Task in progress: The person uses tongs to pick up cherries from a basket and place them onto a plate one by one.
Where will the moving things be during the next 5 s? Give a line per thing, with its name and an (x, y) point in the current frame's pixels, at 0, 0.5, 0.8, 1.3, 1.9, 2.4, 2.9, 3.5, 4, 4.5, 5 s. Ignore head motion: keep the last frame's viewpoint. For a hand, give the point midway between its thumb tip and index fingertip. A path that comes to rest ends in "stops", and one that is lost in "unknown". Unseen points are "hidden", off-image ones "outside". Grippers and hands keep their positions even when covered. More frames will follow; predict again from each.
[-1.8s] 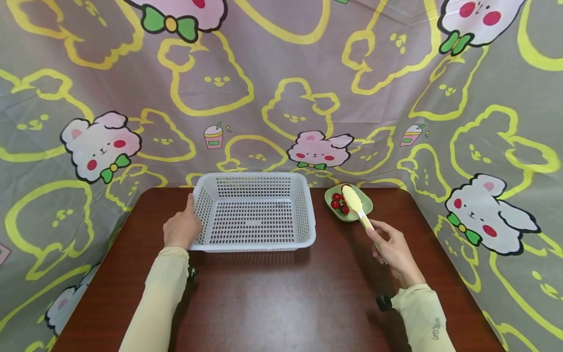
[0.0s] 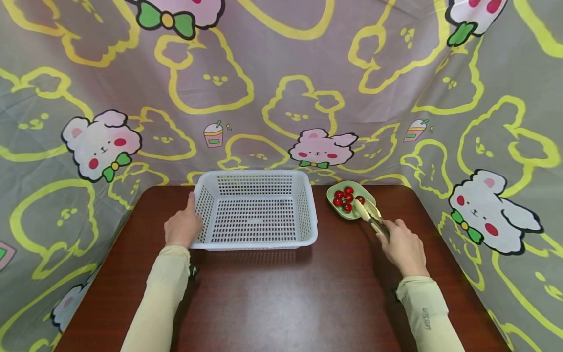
yellow-tipped metal tongs: (374, 221) (375, 220) (375, 220) (375, 217) (362, 215) (355, 225) (350, 237) (347, 242) stops
right hand: (381, 229) (381, 229) (381, 229) (382, 225) (368, 224) (363, 234) (357, 243) (356, 247) (357, 248) stops

